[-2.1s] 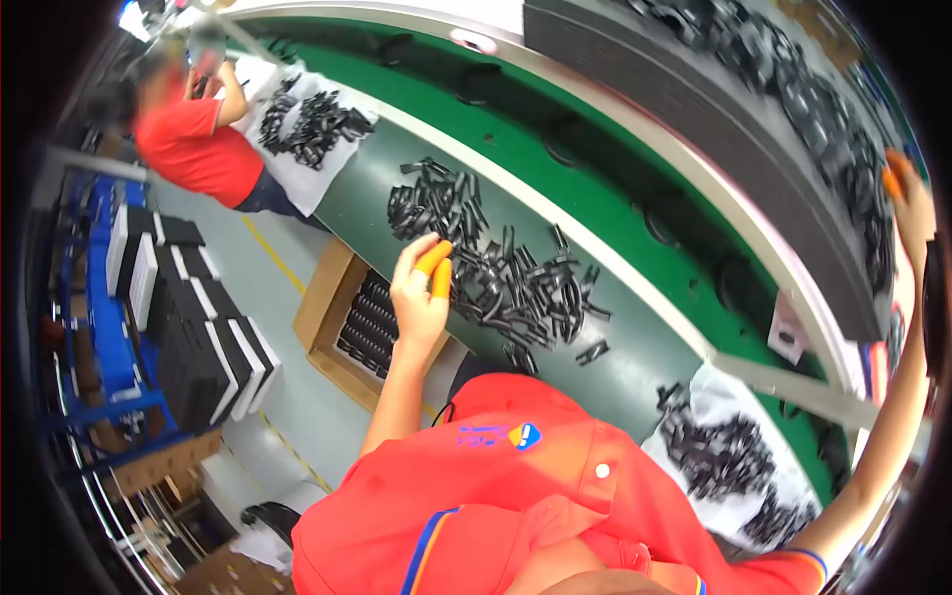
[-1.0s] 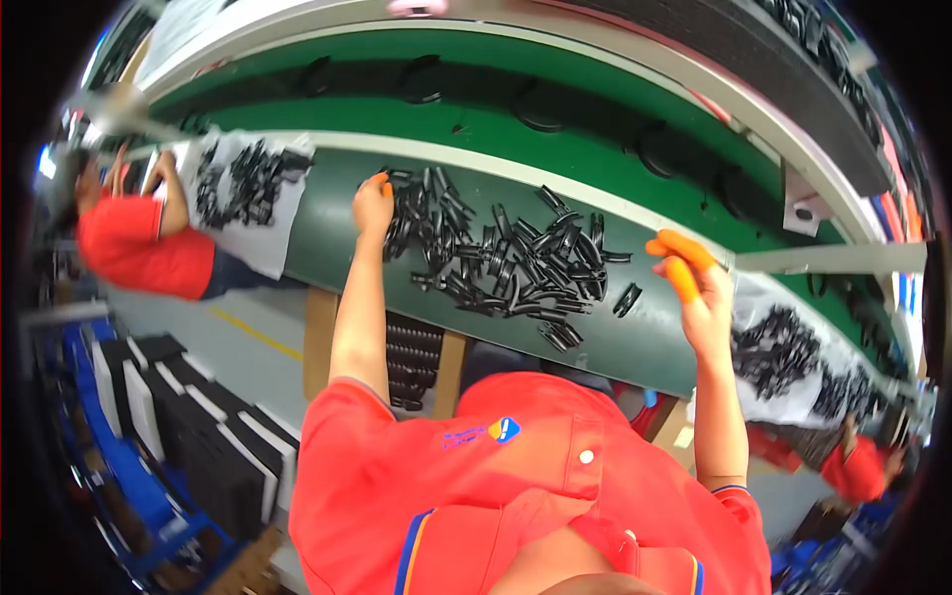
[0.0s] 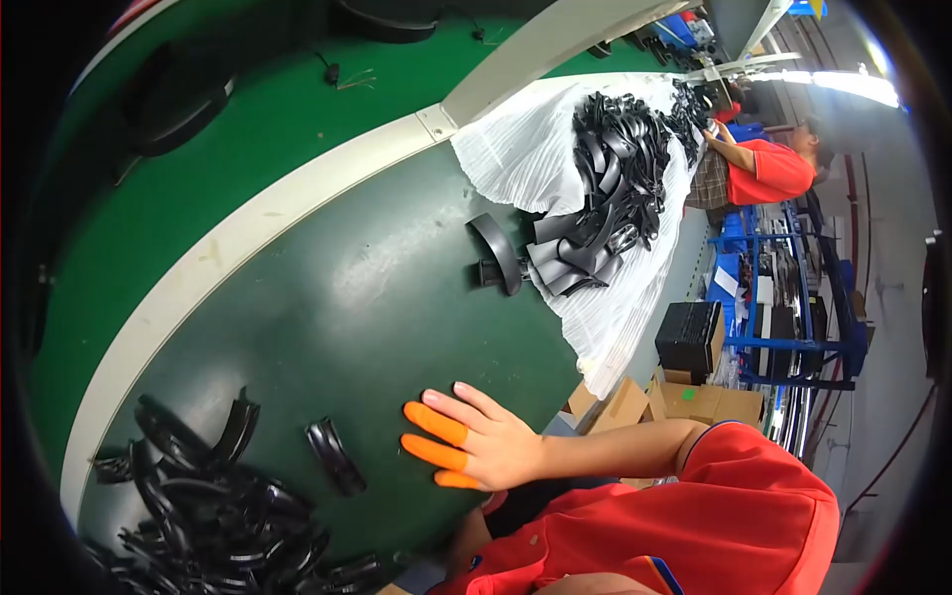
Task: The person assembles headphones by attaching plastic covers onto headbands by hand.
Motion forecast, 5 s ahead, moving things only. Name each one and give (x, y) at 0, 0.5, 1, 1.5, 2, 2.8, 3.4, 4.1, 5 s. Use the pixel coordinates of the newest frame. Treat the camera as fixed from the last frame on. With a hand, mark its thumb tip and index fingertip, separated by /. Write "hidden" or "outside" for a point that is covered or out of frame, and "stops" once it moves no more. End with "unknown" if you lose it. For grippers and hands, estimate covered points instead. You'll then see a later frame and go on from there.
black headband with wire: (171, 119) (171, 119) (171, 119) (171, 119) (171, 119) (50, 391) outside outside outside
right hand: (442, 478)/(410, 438) (444, 480)/(411, 442) (447, 489)/(415, 454) (453, 465)/(424, 447) (196, 102)/(208, 80) unknown

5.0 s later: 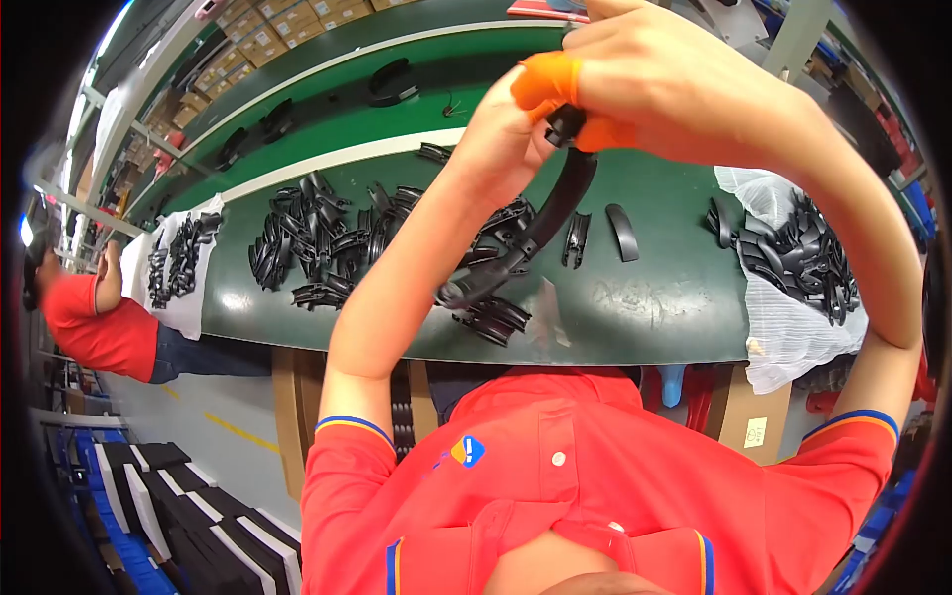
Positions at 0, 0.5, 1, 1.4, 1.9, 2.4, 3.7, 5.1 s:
black headband with wire: (547, 220) (543, 365) (587, 497) (595, 453) (599, 309) (595, 248) (582, 263) (586, 199)
left hand: (563, 82)/(570, 70) (567, 216)/(606, 234) (624, 485)/(656, 464) (609, 391)/(651, 401) (603, 284)/(614, 282) (598, 271)/(590, 250) (567, 304)/(558, 235) (623, 243)/(599, 163)
right hand: (599, 138)/(583, 122) (607, 247)/(573, 224) (639, 471)/(604, 497) (673, 380)/(658, 384) (647, 284)/(636, 260) (620, 267)/(626, 222) (628, 207)/(623, 172) (633, 193)/(658, 182)

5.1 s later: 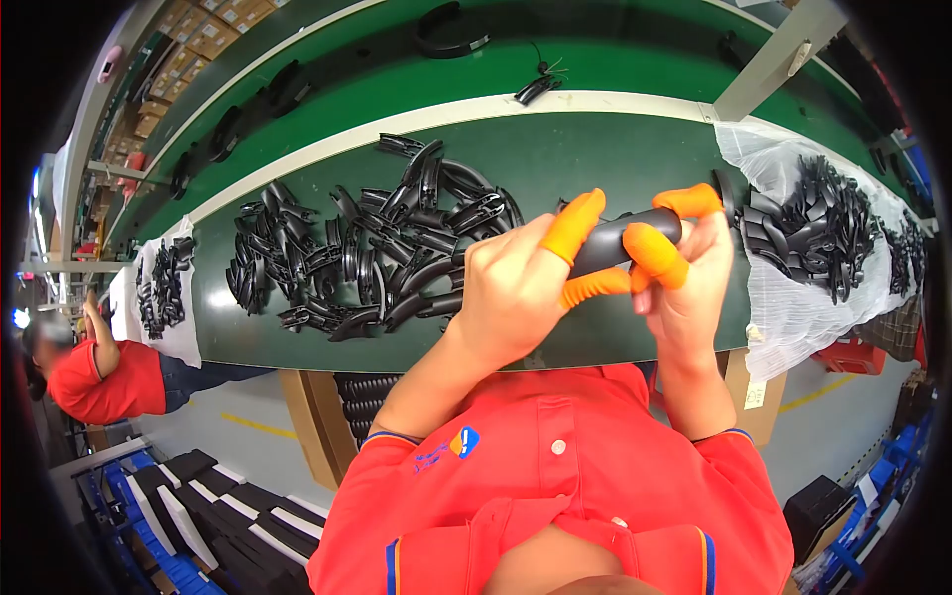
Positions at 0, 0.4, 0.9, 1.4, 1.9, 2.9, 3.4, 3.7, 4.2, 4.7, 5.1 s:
black headband with wire: (573, 268) (544, 282) (513, 294) (520, 363) (529, 376) (636, 21) (700, 49) stops
smooth black outer cover: (617, 241) (587, 210) (545, 200) (556, 196) (547, 231) hidden hidden hidden hidden hidden hidden
black grooved plastic cover: (533, 89) (533, 89) (533, 89) (533, 89) (533, 89) (533, 89) (509, 47) (370, 15) (306, 54) (348, 58) (390, 40)
black curved headband: (284, 88) (284, 88) (284, 88) (284, 88) (284, 88) (284, 88) (284, 88) (284, 88) (284, 88) (284, 88) (332, 31)
left hand: (617, 285)/(591, 191) (582, 240)/(568, 183) (546, 240)/(525, 193) (538, 222)/(568, 196) (614, 243)/(612, 162) (418, 135)/(412, 119) (433, 69)/(428, 58) (439, 55)/(449, 61) (334, 80)/(343, 73) (391, 57)/(394, 54) (420, 59)/(436, 66)
right hand: (632, 234)/(663, 203) (687, 213)/(598, 196) (671, 197)/(582, 165) (589, 234)/(553, 148) (582, 243)/(570, 207) (679, 40)/(690, 40) (562, 89)/(554, 64) (454, 52)/(445, 17) (411, 31)/(413, 27) (454, 44)/(447, 31) (467, 9)/(469, 5)

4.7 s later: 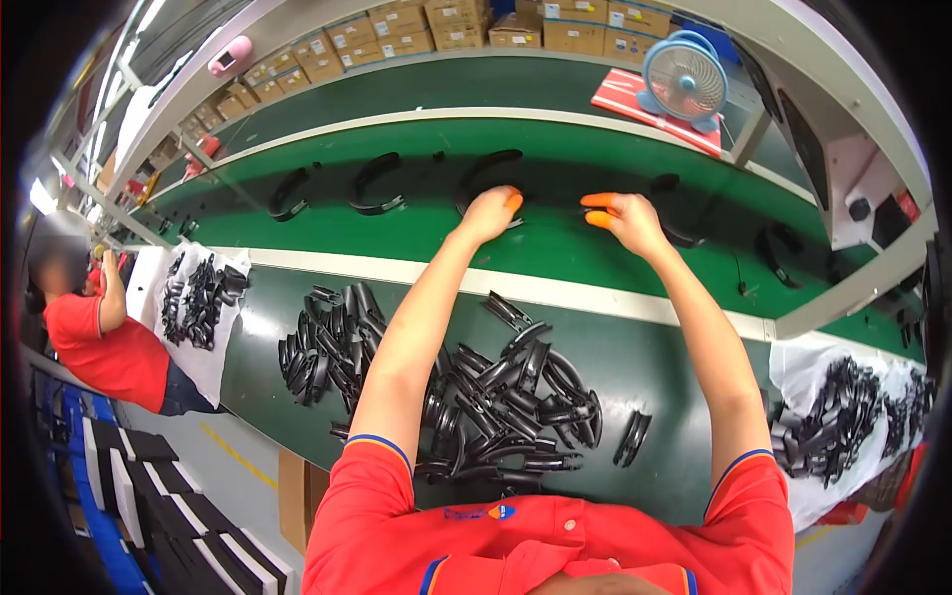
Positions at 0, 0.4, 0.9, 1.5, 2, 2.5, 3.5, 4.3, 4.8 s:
black grooved plastic cover: (510, 222) (566, 235) (622, 262) (639, 254) (655, 247) (661, 255) (673, 270) (692, 290) (727, 242)
black curved headband: (473, 181) (523, 204) (596, 238) (617, 242) (641, 247) (645, 251) (651, 257) (658, 310) (668, 275)
left hand: (519, 200)/(520, 194) (552, 223)/(563, 234) (612, 251)/(614, 261) (630, 258)/(621, 254) (643, 253)/(624, 243) (633, 249)/(618, 237) (649, 277)/(648, 263) (673, 305)/(673, 264) (701, 243)/(713, 205)
right hand: (589, 220)/(585, 201) (621, 198)/(622, 191) (638, 257)/(634, 230) (647, 261)/(651, 246) (662, 258)/(667, 241) (656, 265)/(659, 252) (664, 275)/(649, 233) (692, 280)/(685, 253) (718, 255)/(717, 240)

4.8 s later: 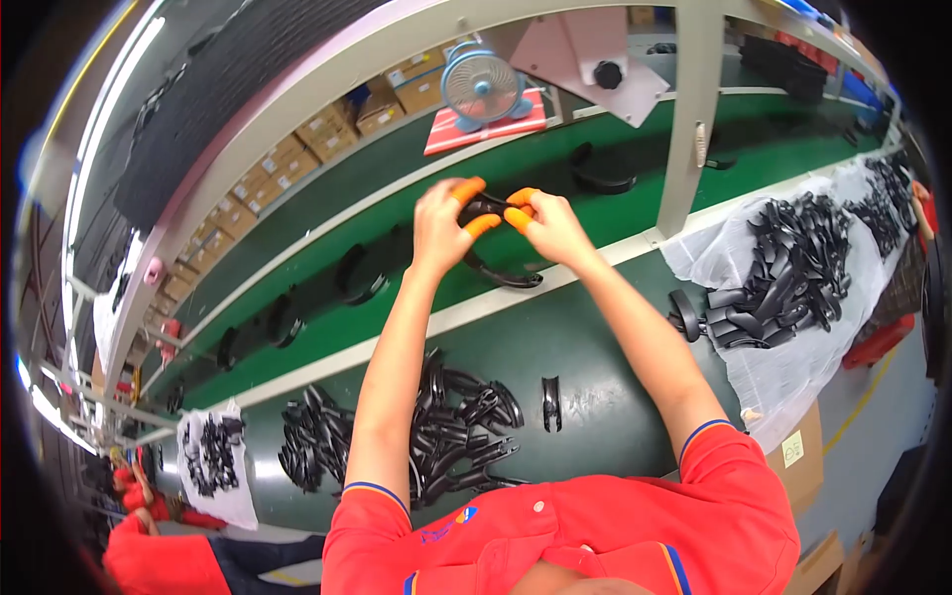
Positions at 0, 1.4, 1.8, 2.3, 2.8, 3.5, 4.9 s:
black curved headband: (479, 260) (578, 195) (535, 153) (488, 216) (479, 228) (493, 186) (493, 186)
black curved headband: (353, 277) (353, 277) (353, 277) (353, 277) (353, 277) (353, 277) (415, 259)
black grooved plastic cover: hidden hidden hidden hidden (416, 347) (411, 351) (454, 252)
left hand: (491, 219)/(480, 186) (495, 225)/(489, 205) (504, 183)/(516, 168) (545, 245)/(547, 229) (396, 277)/(395, 265) (379, 344)/(384, 328) (451, 240)/(458, 248)
right hand: (513, 217)/(511, 206) (495, 244)/(508, 233) (499, 192)/(501, 186) (529, 229)/(514, 225) (558, 223)/(570, 218) (458, 210)/(451, 205) (470, 239)/(455, 230)

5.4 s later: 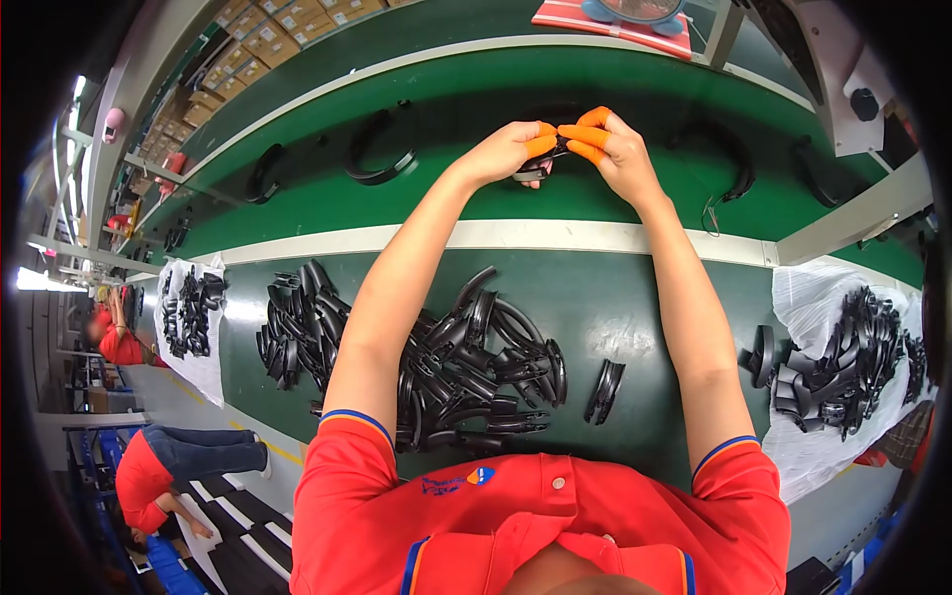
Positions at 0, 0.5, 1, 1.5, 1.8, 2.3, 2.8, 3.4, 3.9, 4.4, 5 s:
black curved headband: (527, 161) (538, 137) (559, 137) (562, 143) (568, 147) (564, 150) (582, 141) (607, 149) stops
black grooved plastic cover: (547, 153) (556, 132) (577, 141) (584, 144) (589, 149) (608, 156) (627, 155) (644, 158) stops
black curved headband: (369, 150) (369, 150) (369, 150) (369, 150) (369, 150) (369, 150) (369, 150) (369, 150) (369, 150) (369, 150) (451, 131)
black grooved plastic cover: (474, 286) (474, 286) (474, 286) (474, 286) (474, 286) (474, 286) (474, 286) (474, 286) (474, 283) (489, 113) (519, 132)
left hand: (552, 139)/(560, 150) (563, 141)/(558, 142) (559, 167)/(556, 152) (574, 167)/(562, 152) (583, 171)/(572, 150) (431, 89)/(428, 88) (455, 77)/(452, 71) (529, 86)/(538, 82) (468, 290)/(459, 273) (485, 112)/(491, 105) (518, 122)/(525, 116)
right hand: (575, 148)/(566, 130) (581, 145)/(569, 127) (575, 159)/(565, 122) (587, 161)/(563, 123) (595, 168)/(568, 128) (636, 150)/(616, 132) (654, 138)/(636, 119) (530, 145)/(508, 132) (530, 151)/(520, 134) (539, 152)/(532, 136) (539, 128)/(533, 115)

